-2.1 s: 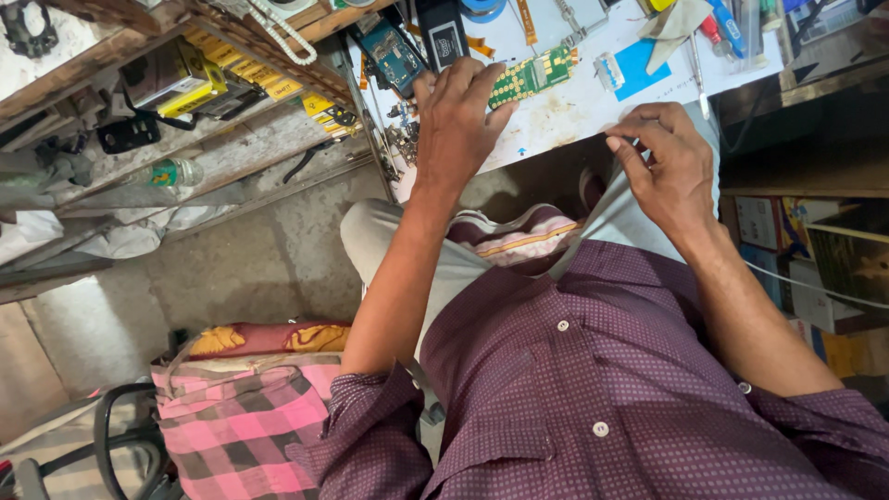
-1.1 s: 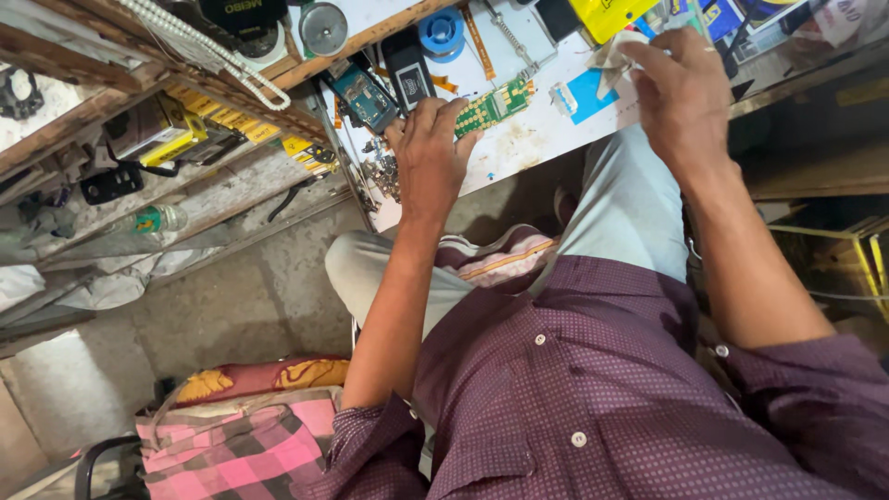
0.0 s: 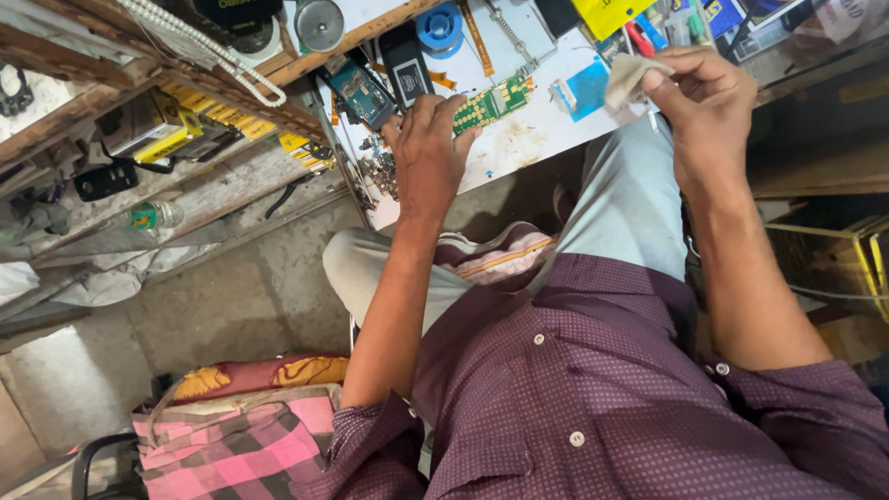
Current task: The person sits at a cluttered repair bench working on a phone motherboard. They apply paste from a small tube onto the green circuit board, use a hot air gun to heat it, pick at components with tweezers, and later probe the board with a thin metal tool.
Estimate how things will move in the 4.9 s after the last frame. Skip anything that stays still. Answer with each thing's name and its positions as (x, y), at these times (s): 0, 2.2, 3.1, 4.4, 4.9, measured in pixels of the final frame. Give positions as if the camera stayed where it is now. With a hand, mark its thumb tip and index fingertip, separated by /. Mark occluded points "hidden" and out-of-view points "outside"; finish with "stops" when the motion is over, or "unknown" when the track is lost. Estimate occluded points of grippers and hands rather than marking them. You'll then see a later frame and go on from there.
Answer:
beige cleaning rag: (631, 81) outside (536, 112) (529, 123) (529, 128)
left hand: (480, 134)/(462, 99) (479, 149)/(467, 118) stops
right hand: (649, 77)/(655, 62) outside (544, 127)/(524, 115) (539, 131)/(515, 124) (554, 123)/(527, 117)

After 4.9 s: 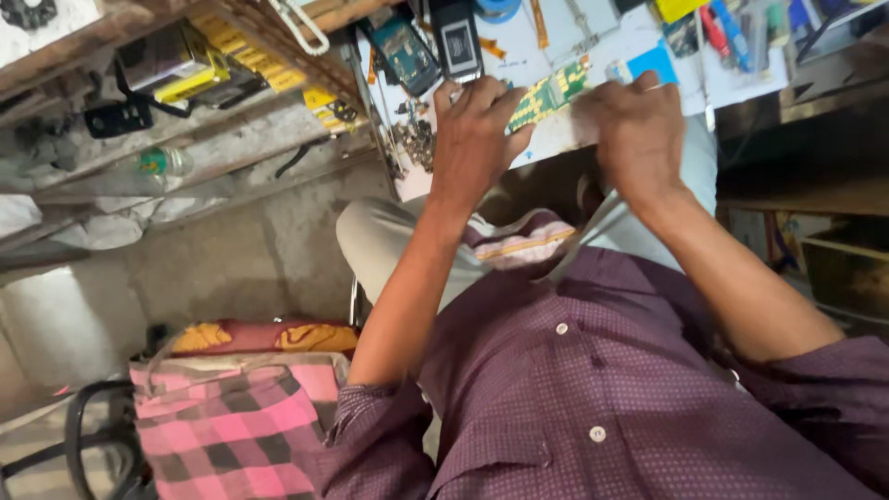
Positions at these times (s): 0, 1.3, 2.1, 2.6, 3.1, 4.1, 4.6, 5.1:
beige cleaning rag: (585, 111) (649, 47) stops
left hand: (531, 131)/(523, 92) (499, 106)/(502, 85) (391, 144)/(384, 146) (399, 110)/(386, 102) (415, 9)/(419, 21) (410, 18)/(412, 11) (386, 25)/(385, 14) (463, 57)/(428, 65)
right hand: (613, 108)/(585, 99) (662, 74)/(665, 69) (588, 120)/(600, 125) (554, 141)/(567, 146) (558, 150)/(568, 149) (564, 149)/(574, 147) stops

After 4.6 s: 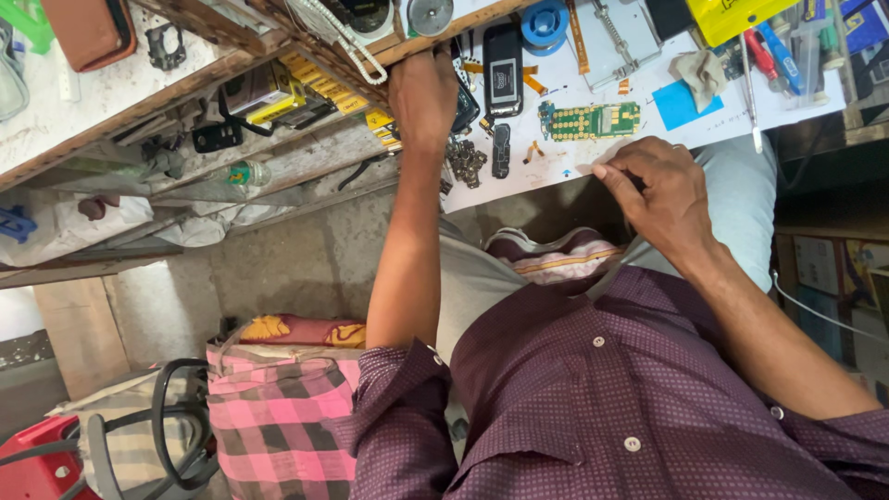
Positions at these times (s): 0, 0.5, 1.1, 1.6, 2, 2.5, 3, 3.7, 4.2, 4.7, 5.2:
thin metal spatula: (750, 94) (750, 94) (750, 94) (750, 94) (750, 94) (750, 94) (750, 94) (750, 94) (729, 80) (765, 124) (777, 130)
left hand: (439, 56)/(438, 46) (507, 83)/(475, 91) (529, 86)/(487, 94) (513, 70)/(480, 100) (505, 59)/(481, 98) (527, 83)/(484, 97) (546, 131)/(533, 130) (573, 234)/(563, 223) (583, 255)/(576, 241) (574, 249)/(568, 232) (485, 153)/(473, 138)
right hand: (600, 171)/(611, 167) (603, 171)/(612, 167) (605, 173)/(616, 171) (605, 176)/(615, 173) (613, 177)/(618, 173) (764, 140)/(783, 132) (813, 125)/(819, 122) (805, 107)/(804, 83) (751, 111)/(755, 100) (776, 145)/(785, 139) (770, 172)/(771, 153)

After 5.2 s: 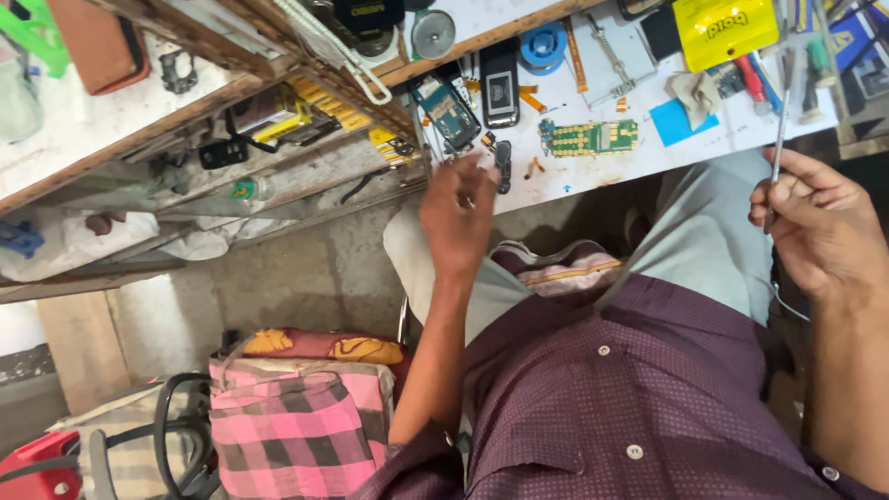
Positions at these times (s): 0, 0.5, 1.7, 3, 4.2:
thin metal spatula: (778, 150) (722, 155) (716, 143) (721, 179) (717, 183)
small round paste jar: (375, 44) (375, 44) (536, 175) (590, 190) (578, 191)
left hand: (490, 175)/(478, 160) (423, 72)/(350, 54) (547, 199)/(508, 169) (602, 216)/(570, 189) (594, 216)/(555, 188)
right hand: (772, 190)/(772, 171) (714, 204)/(708, 185) (670, 161)/(696, 146) (639, 177)/(676, 169) (644, 182)/(669, 176)

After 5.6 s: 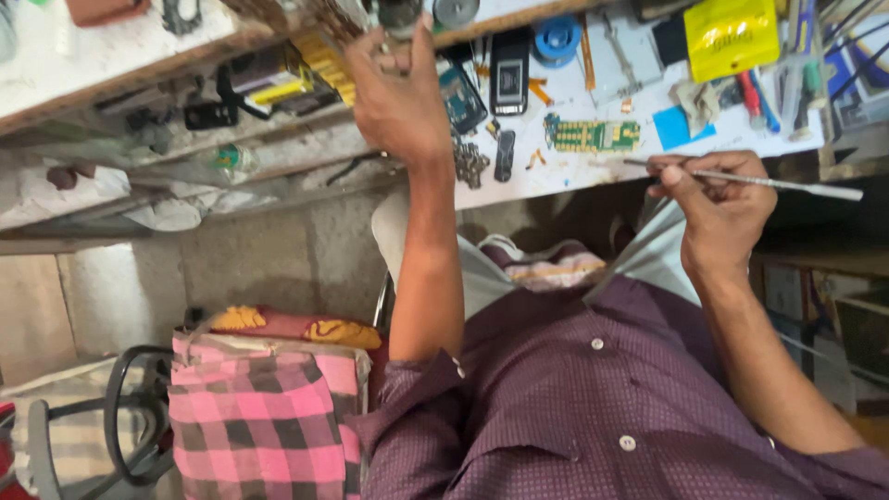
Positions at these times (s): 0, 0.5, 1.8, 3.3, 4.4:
green circuit board: (596, 136) (601, 134) (612, 156) stops
thin metal spatula: (743, 179) (785, 178) (697, 208) (717, 209) (713, 208)
left hand: (426, 23)/(381, 34) (586, 162)/(588, 116) (596, 176)/(597, 140) (595, 179)/(591, 150) (596, 175)/(586, 144)
right hand: (671, 168)/(697, 164) (715, 152)/(729, 161) (680, 200)/(691, 200) (696, 199)/(711, 199) (694, 199)/(707, 198)

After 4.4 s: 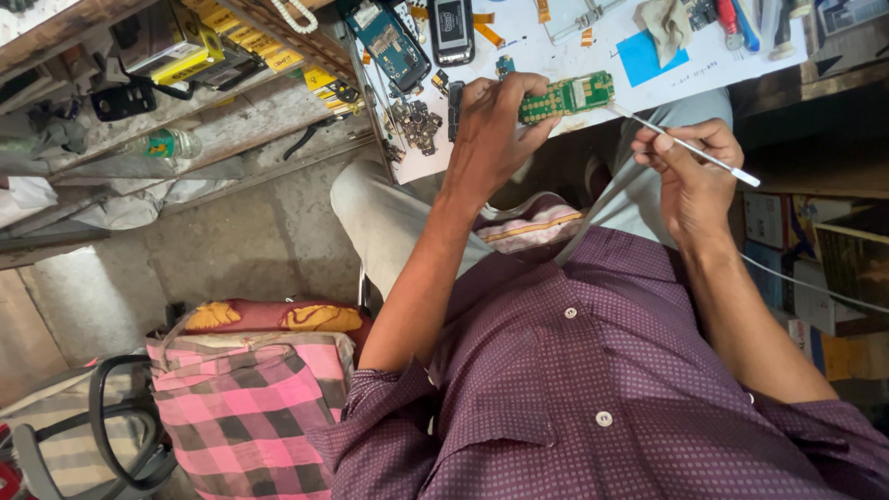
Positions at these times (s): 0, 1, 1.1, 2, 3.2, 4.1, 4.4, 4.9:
thin metal spatula: (683, 144) (726, 138) (736, 136) (725, 137) (639, 137) (626, 142) (626, 144) (636, 150)
small orange flex cable piece: hidden hidden hidden (490, 110) (536, 117) (544, 127) stops
left hand: (553, 122)/(538, 88) (550, 119)/(536, 86) (552, 116)/(539, 81) (487, 119)/(478, 106) (526, 121)/(528, 110) (532, 130)/(540, 123) stops
right hand: (662, 136)/(677, 134) (707, 130)/(721, 126) (717, 126)/(729, 126) (705, 130)/(719, 130) (627, 140)/(634, 127) (616, 145)/(622, 135) (617, 148)/(623, 138) (624, 154)/(632, 142)

